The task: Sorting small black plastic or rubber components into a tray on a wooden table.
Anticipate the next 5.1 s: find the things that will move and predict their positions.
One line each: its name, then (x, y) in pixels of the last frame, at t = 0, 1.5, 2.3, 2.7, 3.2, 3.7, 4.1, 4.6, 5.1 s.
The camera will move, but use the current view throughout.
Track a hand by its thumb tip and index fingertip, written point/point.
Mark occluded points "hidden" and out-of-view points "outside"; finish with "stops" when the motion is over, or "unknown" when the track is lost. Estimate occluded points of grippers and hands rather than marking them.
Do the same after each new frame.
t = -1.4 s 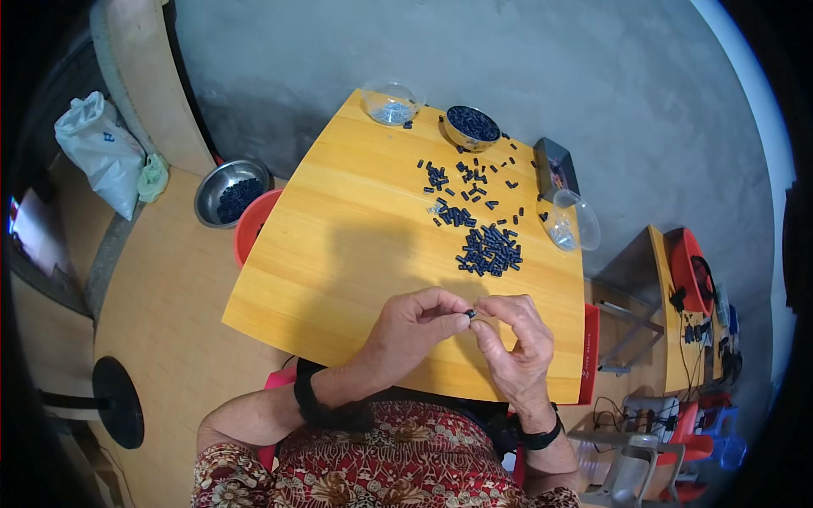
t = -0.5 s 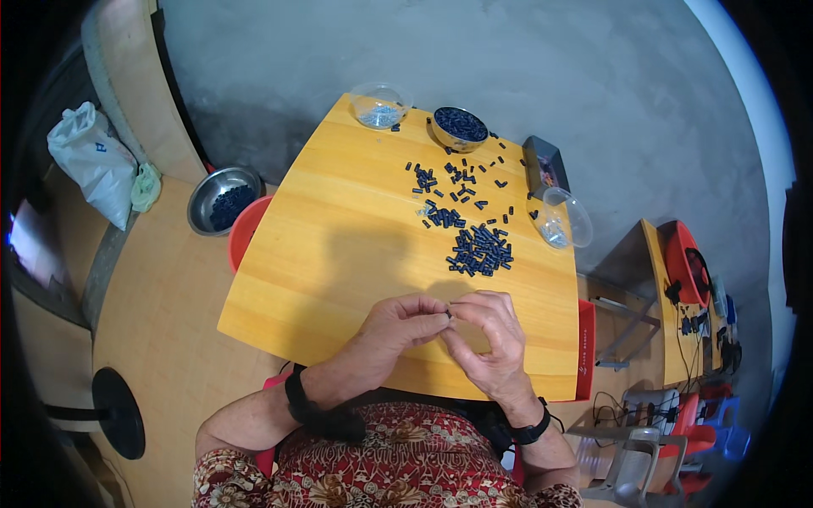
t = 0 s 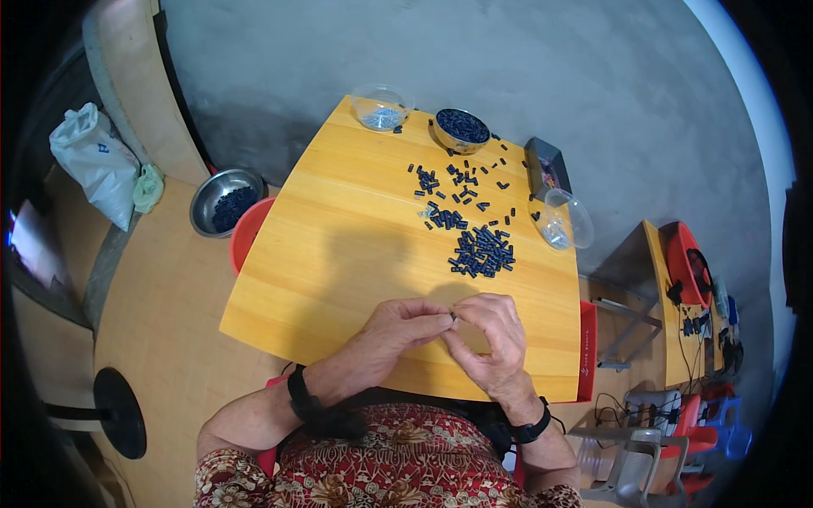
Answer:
small black plastic shell: (453, 316) (407, 269) (435, 289) (438, 292) (450, 304) (451, 309) (444, 303) (448, 297) (445, 296)
small black plastic insert: hidden hidden (443, 300) (445, 298) (460, 300) (458, 305) (448, 302) (449, 294) (446, 292)
left hand: (444, 320)/(452, 319) (405, 274)/(411, 276) (433, 298)/(435, 287) (435, 299)/(436, 289) (444, 312)/(448, 303) (448, 316)/(451, 308) (442, 312)/(446, 303) (436, 301)/(445, 298) (437, 301)/(447, 303)
right hand: (449, 330)/(459, 316) (433, 257)/(439, 253) (449, 308)/(456, 298) (447, 307)/(450, 301) (466, 303)/(470, 297) (466, 308)/(471, 306) (453, 307)/(457, 305) (443, 313)/(453, 291) (457, 312)/(465, 282)

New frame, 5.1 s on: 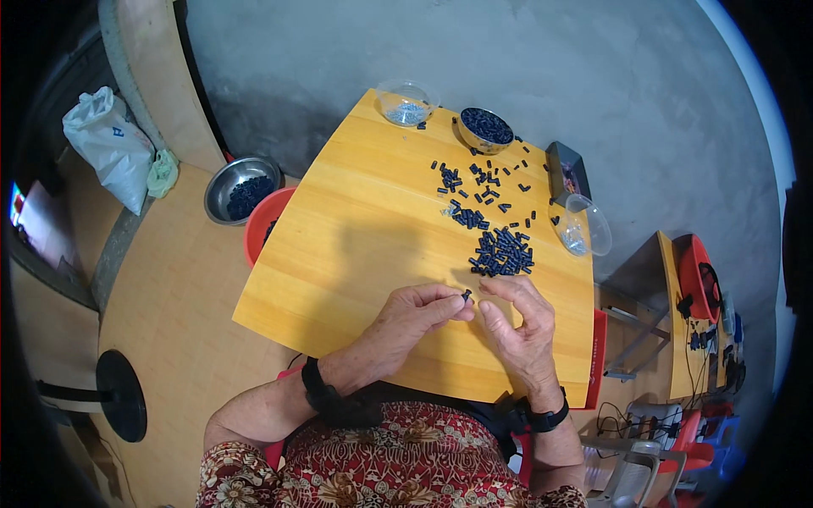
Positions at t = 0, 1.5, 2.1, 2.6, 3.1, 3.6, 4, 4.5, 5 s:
small black plastic shell: (466, 296) (471, 308) (468, 302) (468, 306) (468, 313) (460, 306) (456, 303) hidden hidden
left hand: (458, 301)/(468, 303) (464, 314)/(470, 319) (460, 309)/(468, 313) (461, 305)/(470, 313) (460, 318)/(468, 324) (452, 311)/(459, 318) (450, 309)/(458, 316) (453, 308)/(457, 314) (254, 166)/(261, 164)
right hand: (477, 313)/(487, 283) (474, 322)/(479, 312) (471, 314)/(477, 303) (466, 316)/(479, 297) (464, 321)/(476, 319) (454, 317)/(467, 316) (453, 315)/(465, 314) (454, 312)/(465, 306) (460, 309)/(461, 296)

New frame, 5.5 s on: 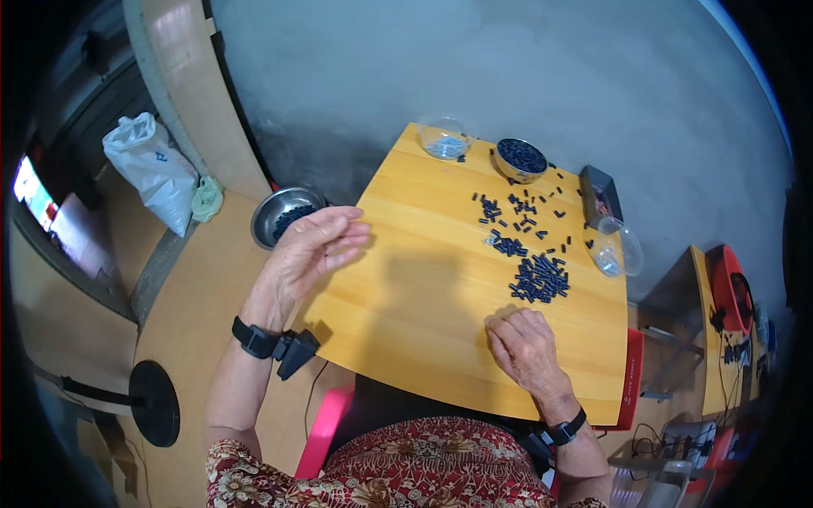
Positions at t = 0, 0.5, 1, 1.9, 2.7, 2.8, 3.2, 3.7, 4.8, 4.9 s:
small black plastic shell: hidden hidden hidden (517, 320) (479, 293) (474, 290) (465, 282) (435, 254) (477, 292) (479, 294)
left hand: (345, 217)/(355, 212) (481, 251)/(479, 247) (510, 286)/(513, 280) (509, 318)/(515, 319) (475, 296)/(480, 297) (471, 295)/(475, 295) (463, 286)/(469, 289) (431, 257)/(437, 258) (474, 298)/(475, 293) (475, 300)/(476, 294)
right hand: (498, 337)/(497, 325) (523, 328)/(525, 320) (540, 319)/(541, 315) (518, 328)/(528, 316) (539, 268)/(539, 262) (525, 255)/(524, 249) (479, 282)/(479, 261) (509, 274)/(508, 263) (496, 294)/(498, 291) (495, 297)/(497, 294)

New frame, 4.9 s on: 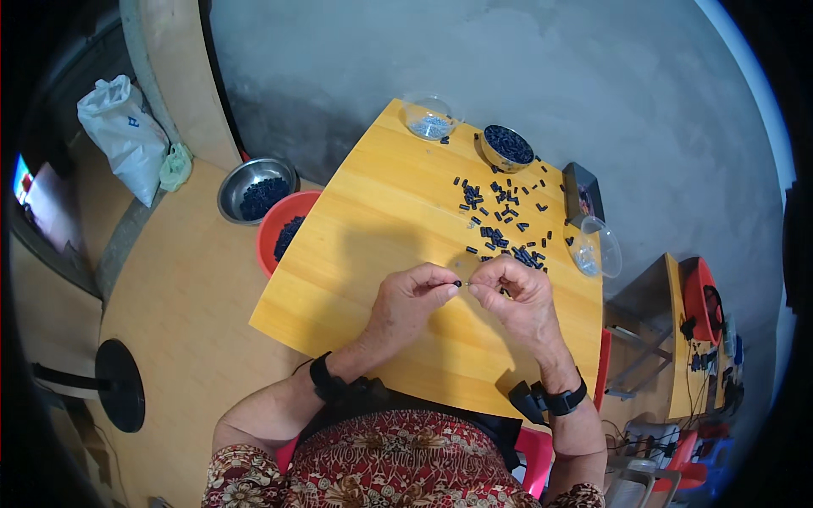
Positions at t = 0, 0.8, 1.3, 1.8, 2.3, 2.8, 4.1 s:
small black plastic shell: (457, 283) (461, 294) (465, 295) (463, 300) (462, 300) hidden (468, 265)
left hand: (453, 290)/(454, 284) (457, 301)/(457, 296) (459, 300)/(462, 297) (455, 297)/(463, 296) (457, 297)/(464, 299) (463, 267)/(470, 267) (466, 268)/(469, 265)
right hand: (475, 288)/(478, 285) (471, 300)/(474, 298) (473, 301)/(477, 295) (465, 309)/(473, 290) (467, 310)/(473, 294) (471, 277)/(478, 267) (508, 262)/(510, 251)

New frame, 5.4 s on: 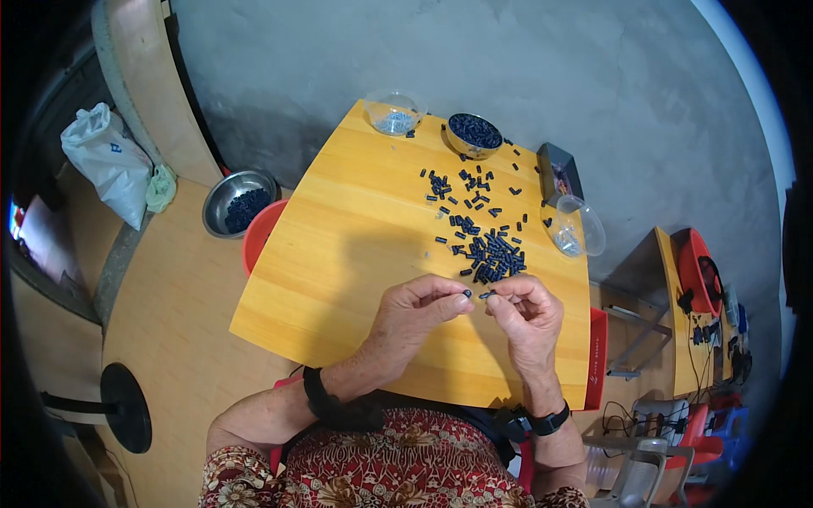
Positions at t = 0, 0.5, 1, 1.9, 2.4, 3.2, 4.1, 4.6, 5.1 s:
small black plastic shell: (467, 293) (473, 302) (472, 306) (472, 302) (469, 307) stops
small black plastic insert: (485, 296) (483, 300) (478, 305) (473, 298) (470, 305) stops
left hand: (461, 302)/(465, 293) (466, 311)/(471, 303) (465, 314)/(470, 308) (461, 305)/(470, 306) (462, 312)/(472, 314) (463, 313)/(472, 318) (464, 315)/(473, 320) (462, 309)/(471, 313) (462, 316)/(470, 324)
right hand: (488, 301)/(495, 292) (488, 307)/(492, 298) (487, 311)/(492, 306) (467, 315)/(478, 293) (466, 318)/(476, 303) (463, 319)/(475, 304) (475, 317)/(478, 310) (467, 321)/(477, 303) (467, 320)/(480, 307)

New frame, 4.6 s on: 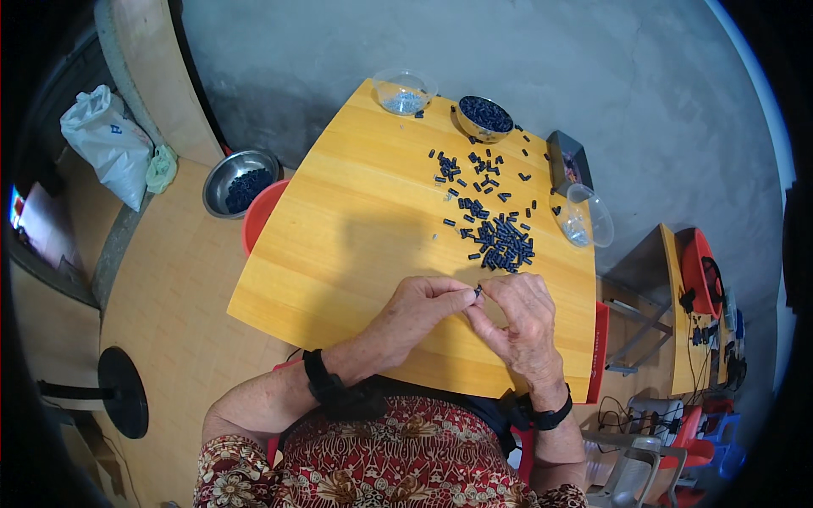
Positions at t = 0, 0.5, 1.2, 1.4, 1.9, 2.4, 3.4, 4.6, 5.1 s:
small black plastic shell: (478, 292) (476, 297) (474, 302) (472, 306) (465, 290) (457, 275) hidden hidden hidden
small black plastic insert: (479, 288) (478, 294) (476, 301) (473, 296) (466, 285) (459, 275) hidden hidden hidden
left hand: (470, 295)/(479, 300) (469, 302)/(477, 311) (467, 307)/(471, 314) (465, 311)/(469, 319) (461, 313)/(463, 317) (451, 283)/(456, 284) (328, 186)/(337, 179) (443, 220)/(444, 218) (479, 282)/(482, 280)
right hand: (474, 308)/(486, 289) (475, 307)/(489, 294) (473, 310)/(490, 314) (471, 313)/(487, 318) (462, 317)/(479, 321) (467, 303)/(481, 303) (511, 286)/(517, 287) unknown

